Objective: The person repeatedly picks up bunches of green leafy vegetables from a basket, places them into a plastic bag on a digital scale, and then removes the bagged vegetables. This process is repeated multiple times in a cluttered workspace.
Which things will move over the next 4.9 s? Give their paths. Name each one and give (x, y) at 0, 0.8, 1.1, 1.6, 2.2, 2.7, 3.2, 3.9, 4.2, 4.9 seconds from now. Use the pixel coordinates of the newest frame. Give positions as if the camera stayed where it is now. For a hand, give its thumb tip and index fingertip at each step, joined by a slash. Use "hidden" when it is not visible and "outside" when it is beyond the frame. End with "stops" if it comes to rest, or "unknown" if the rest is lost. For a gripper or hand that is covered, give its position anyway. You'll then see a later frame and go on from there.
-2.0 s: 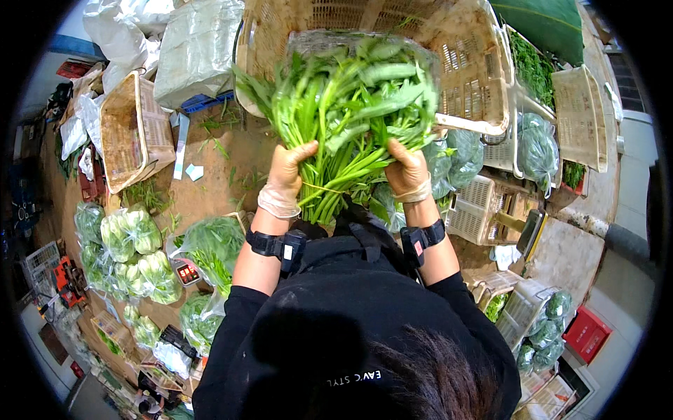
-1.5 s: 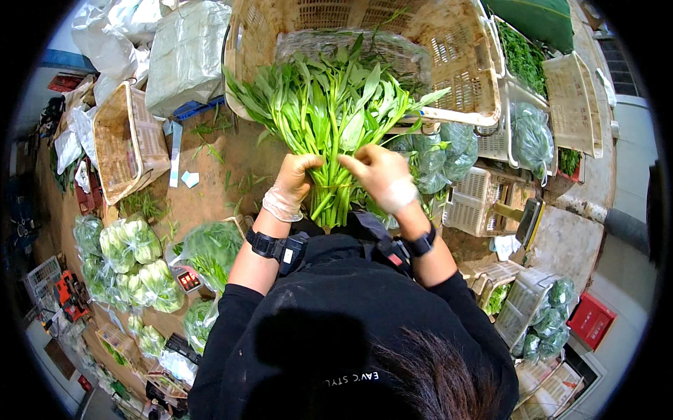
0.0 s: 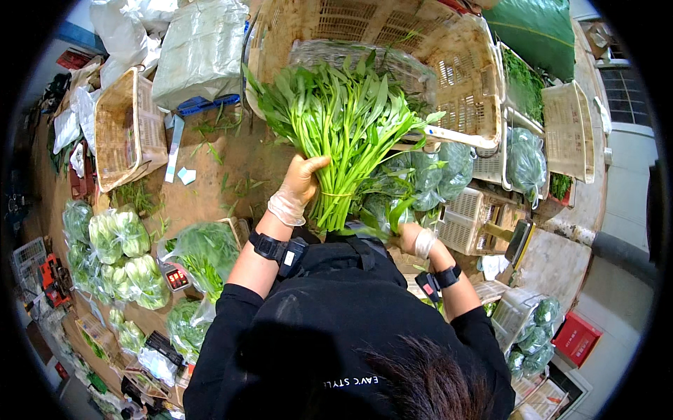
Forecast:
bunch of water spinach: (336, 134) (319, 128) (319, 126) (321, 131) (318, 136) (322, 134) (331, 122) (327, 129) (332, 118) (237, 140)
left hand: (325, 158)/(327, 145) (299, 162)/(297, 149) (294, 162)/(295, 148) (291, 156)/(295, 145) (294, 159)/(296, 145) (291, 152)/(294, 140) (318, 171)/(309, 144) (318, 135)/(321, 133) (349, 163)/(296, 123) (267, 204)/(228, 173)
right hand: (385, 238)/(386, 229) (318, 134)/(322, 124) (307, 124)/(315, 113) (364, 156)/(364, 161) (321, 129)/(328, 123) (400, 205)/(403, 194) (327, 146)/(328, 144) (355, 128)/(344, 131) (356, 167)/(342, 157) (284, 176)/(275, 169)

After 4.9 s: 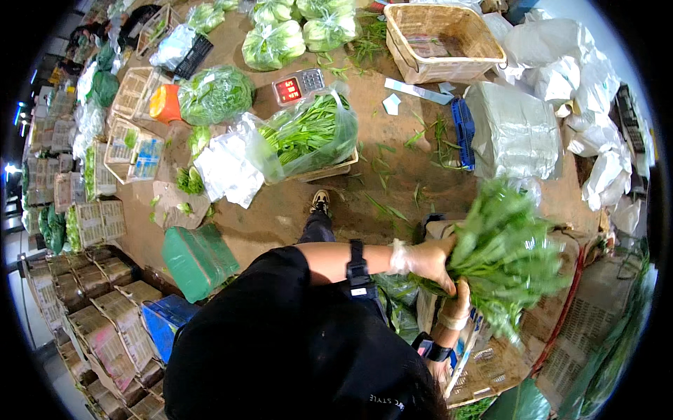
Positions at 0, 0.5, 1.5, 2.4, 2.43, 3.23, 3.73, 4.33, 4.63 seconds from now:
bunch of water spinach: (494, 257) (329, 132) (278, 207) (293, 165) (294, 167) (293, 169) (317, 160) (329, 149) (307, 168)
clear plastic bag: (303, 134) (303, 134) (303, 134) (331, 142) (331, 142) (321, 141) (252, 140) (253, 129) (273, 135)
left hand: (449, 290)/(469, 243) (307, 169)/(328, 164) (273, 222)/(281, 209) (284, 164)/(291, 172) (288, 162)/(294, 171) (261, 193)/(259, 198) (204, 161)/(228, 153) (201, 157)/(237, 146) (205, 159)/(231, 152)
right hand: (453, 286)/(457, 274) (303, 200)/(317, 162) (254, 156)/(253, 157) (375, 162)/(372, 158) (377, 163)/(373, 160) (313, 171)/(296, 155) (315, 168)/(309, 160) (307, 179)/(294, 176) (298, 179)/(285, 178)

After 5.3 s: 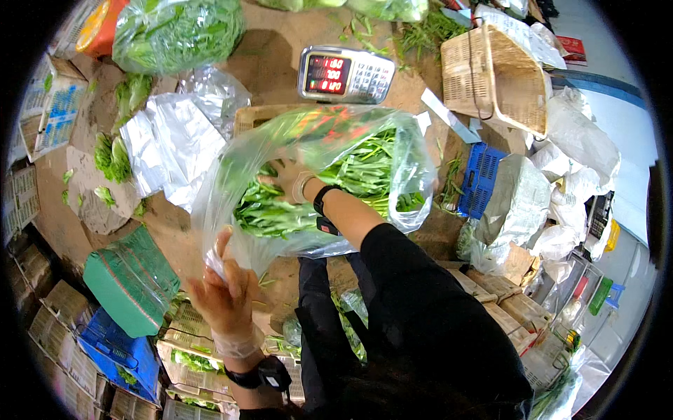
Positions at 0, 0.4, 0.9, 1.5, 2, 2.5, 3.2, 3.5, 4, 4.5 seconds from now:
bunch of water spinach: (300, 202) (401, 204) stops
bunch of water spinach: hidden hidden (499, 398) (452, 353) (470, 362) outside (469, 402) (459, 398) (485, 406) (490, 389)
clear plastic bag: (321, 178) (331, 178) (400, 193) stops
left hand: (179, 279)/(230, 233) (225, 264)/(206, 241) (442, 287)/(441, 268) (498, 365)/(506, 360) (493, 359)/(498, 355) (491, 396)/(474, 396) (480, 382)/(475, 379) (475, 382)/(471, 377) (462, 396)/(465, 383) (492, 374)/(480, 376)
right hand: (278, 198)/(261, 177) (385, 273)/(384, 247) (477, 397)/(474, 379) (451, 336)/(451, 331) (469, 350)/(474, 343) outside (443, 411)/(443, 405) (429, 405)/(431, 399) (473, 416)/(474, 405) (481, 389)/(478, 380)

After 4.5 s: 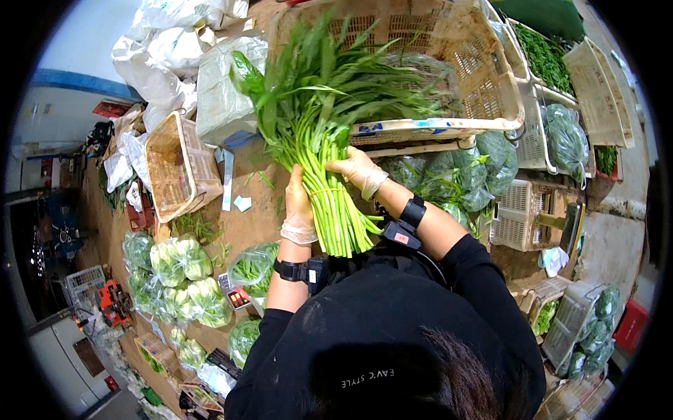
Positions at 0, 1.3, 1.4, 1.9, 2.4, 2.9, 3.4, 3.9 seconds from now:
bunch of water spinach: (321, 136) (336, 129) (331, 129) (368, 97) (321, 138) (261, 275) (273, 336) (289, 307)
left hand: (296, 166)/(317, 163) (312, 158)/(336, 152) (314, 162)/(334, 155) (368, 155)/(351, 118) (290, 159)/(297, 139) (278, 281)/(279, 263) (297, 339)/(288, 333) (283, 294)/(285, 292)
right hand: (324, 162)/(326, 156) (422, 212)/(422, 202) (405, 202)/(403, 181) (388, 134)/(360, 137) (356, 161)/(344, 147) (284, 271)/(279, 266) (274, 320)/(275, 312) (278, 296)/(280, 288)

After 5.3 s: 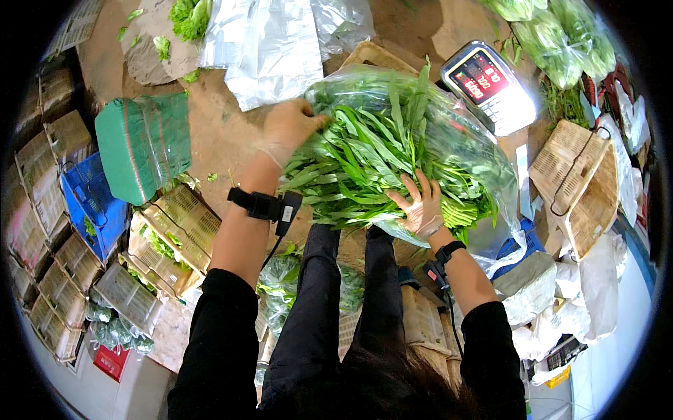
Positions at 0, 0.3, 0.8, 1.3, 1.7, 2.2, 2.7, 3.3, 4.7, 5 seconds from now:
bunch of water spinach: (373, 168) (370, 173) (366, 171) (367, 167) (388, 171) (377, 168) (404, 185) (443, 248) hidden hidden
clear plastic bag: (421, 147) (418, 149) (400, 149) (386, 141) (400, 142) (418, 146) (441, 177) (454, 242) hidden hidden
large beige plastic basket with liner: (426, 331) (426, 331) (426, 331) (426, 331) (426, 331) (426, 331) (426, 331) (426, 331) outside outside
left hand: (326, 118)/(305, 116) (330, 111)/(318, 118) (272, 117)/(261, 106) (251, 144)/(260, 133) (291, 263)/(318, 269) (194, 97)/(297, 98) (225, 236)/(331, 218) (278, 159)/(266, 123) (460, 383)/(462, 374) (464, 379)/(464, 371)
right hand: (395, 221)/(387, 192) (393, 220)/(384, 191) (408, 205)/(399, 175) (396, 201)/(392, 165) (397, 183)/(397, 153) (380, 197)/(389, 158) (361, 171)/(350, 137) (412, 314)/(424, 291) (308, 405)/(306, 401) (303, 388)/(303, 382)

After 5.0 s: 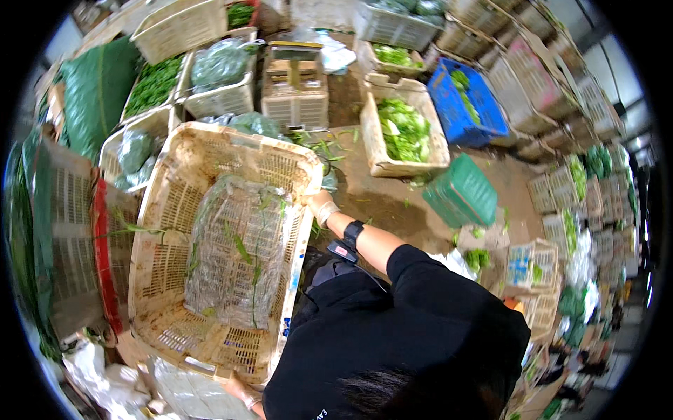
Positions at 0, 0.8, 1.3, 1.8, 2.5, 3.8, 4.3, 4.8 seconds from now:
bunch of water spinach: hidden hidden (209, 235) (209, 235) (209, 235) (208, 260) (241, 263) (226, 254)
large beige plastic basket with liner: (229, 250) (284, 218) (406, 113) (436, 113) (395, 95) stops
left hand: (223, 368)/(220, 363) (255, 299)/(250, 297) (363, 127)/(345, 116) (320, 283)/(316, 282) (270, 299)/(270, 301) (279, 327)/(281, 331) (265, 271)/(271, 265) (250, 260)/(248, 257)
right hand: (300, 200)/(303, 202) (355, 180)/(354, 179) (461, 159)/(456, 161) (442, 164)/(440, 167) (326, 180)/(327, 184) (220, 216)/(205, 219) (275, 250)/(274, 256) (247, 246)/(247, 245)

